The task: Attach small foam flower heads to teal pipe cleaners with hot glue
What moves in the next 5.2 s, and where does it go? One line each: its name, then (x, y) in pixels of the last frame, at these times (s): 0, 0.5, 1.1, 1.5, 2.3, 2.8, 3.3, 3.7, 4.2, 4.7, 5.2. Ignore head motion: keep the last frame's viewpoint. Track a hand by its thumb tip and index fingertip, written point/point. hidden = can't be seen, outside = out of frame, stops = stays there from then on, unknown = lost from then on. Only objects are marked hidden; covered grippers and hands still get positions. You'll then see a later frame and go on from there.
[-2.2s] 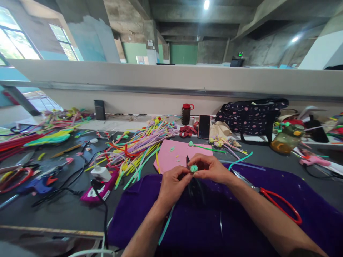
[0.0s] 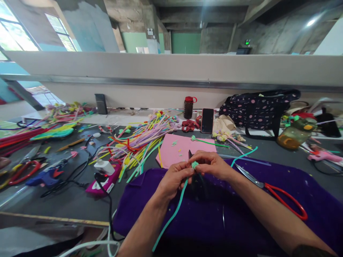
teal pipe cleaner with green foam flower head: (178, 206) (176, 207) (172, 206) (187, 202) (187, 206) (188, 206) (173, 206) (187, 204) (175, 206) stops
left hand: (194, 169)/(193, 174) (195, 168)/(194, 178) (195, 168)/(193, 178) (195, 166)/(196, 176) (195, 167)/(196, 173) (197, 168)/(194, 173) (194, 167)/(191, 171) (190, 161)/(194, 170) (196, 169)/(195, 173) stops
right hand: (197, 170)/(190, 164) (197, 170)/(190, 165) (197, 172)/(190, 162) (198, 167)/(191, 164) (196, 165)/(189, 161) (195, 163)/(192, 164) (194, 163)/(190, 163) (197, 159)/(194, 162) stops

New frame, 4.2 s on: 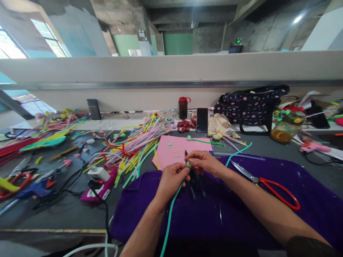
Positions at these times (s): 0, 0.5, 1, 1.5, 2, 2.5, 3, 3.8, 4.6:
teal pipe cleaner with green foam flower head: (171, 208) (170, 207) (169, 207) (171, 201) (178, 200) (171, 209) (170, 211) (163, 194) (175, 186)
left hand: (190, 169)/(190, 173) (190, 168)/(189, 172) (190, 167)/(190, 173) (183, 167)/(186, 164) (183, 167)/(185, 165) (187, 171)/(189, 168) (187, 171)/(190, 170) (166, 157)/(167, 158) (175, 151)/(176, 153)
right hand: (189, 162)/(186, 163) (189, 162)/(186, 165) (190, 161)/(187, 163) (185, 173)/(182, 173) (182, 177)/(187, 183) (192, 174)/(186, 162) (190, 173)/(186, 166) (189, 161)/(187, 163) (184, 148)/(182, 149)

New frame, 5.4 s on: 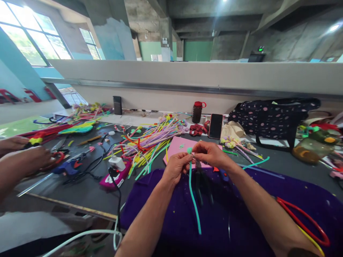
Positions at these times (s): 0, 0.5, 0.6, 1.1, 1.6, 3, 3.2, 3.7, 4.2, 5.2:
teal pipe cleaner with green foam flower head: (191, 190) (187, 184) (187, 183) (187, 183) (188, 184) (186, 185) (187, 184) (187, 185) (184, 181) (186, 182)
blue hot glue gun: (221, 171) (221, 171) (221, 171) (221, 171) (221, 171) hidden hidden hidden hidden (220, 163)
left hand: (193, 155)/(193, 160) (189, 152)/(188, 158) (188, 152)/(188, 157) (189, 151)/(189, 159) (190, 152)/(190, 159) (192, 155)/(191, 159) (192, 155)/(191, 159) (191, 153)/(190, 159) (186, 151)/(185, 155) (190, 153)/(190, 157)
right hand: (195, 156)/(193, 153) (190, 157)/(193, 160) (193, 154)/(195, 157) (211, 141)/(207, 139) (195, 153)/(192, 152) (196, 154)/(197, 156) (196, 154)/(198, 157) (194, 152)/(196, 155) (194, 162)/(194, 164) (235, 168)/(235, 165)

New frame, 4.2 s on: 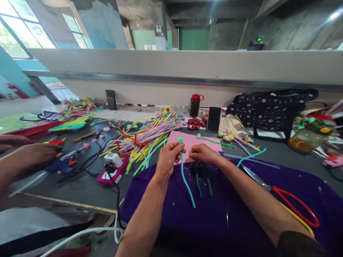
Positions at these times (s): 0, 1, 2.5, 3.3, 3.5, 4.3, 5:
teal pipe cleaner with green foam flower head: (183, 175) (184, 176) (193, 176) (196, 183) stops
blue hot glue gun: hidden (217, 156) (211, 143) (210, 152) (209, 152) stops
right hand: (192, 156)/(192, 158) (233, 160)/(233, 157) (212, 157)/(207, 153) (209, 166)/(209, 153) stops

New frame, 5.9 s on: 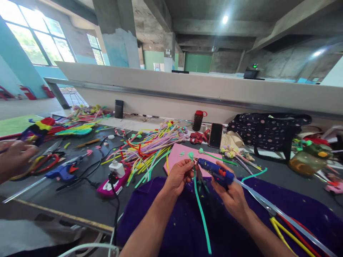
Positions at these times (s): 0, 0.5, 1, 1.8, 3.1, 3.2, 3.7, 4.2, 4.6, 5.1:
teal pipe cleaner with green foam flower head: (199, 203) (198, 204) (193, 193) (189, 191) (194, 202) (195, 203) (195, 202) (197, 202) (196, 202) (194, 202)
blue hot glue gun: (217, 171) (217, 170) (221, 163) (227, 172) stops
left hand: (194, 163)/(195, 166) (195, 163)/(195, 167) (189, 158)/(187, 160) (187, 158)/(188, 162) (195, 162)/(196, 167) (194, 162)/(195, 169) (194, 162)/(196, 171) stops
right hand: (215, 183)/(214, 167) (215, 182)/(215, 166) (223, 167)/(222, 172) (197, 178)/(192, 178) (198, 160)/(197, 162) (197, 160)/(197, 162) (198, 161)/(199, 163) (199, 159)/(201, 164) stops

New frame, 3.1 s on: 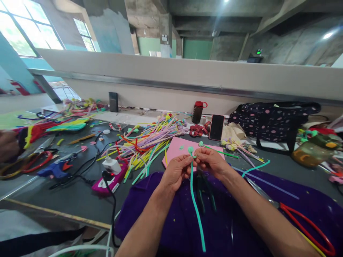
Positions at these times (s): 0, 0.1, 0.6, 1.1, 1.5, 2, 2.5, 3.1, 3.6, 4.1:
teal pipe cleaner with green foam flower head: (193, 199) (194, 200) (195, 199) (196, 199) (196, 199) (194, 200) (188, 198) (190, 196) (195, 191) (195, 191)
right hand: (197, 155)/(197, 157) (197, 155)/(196, 157) (197, 156)/(199, 158) (198, 154)/(201, 159) (200, 152)/(201, 157) (200, 152)/(200, 157) (200, 153)/(199, 157) (203, 148)/(200, 155) (197, 157)/(196, 156) (199, 155)/(196, 159)

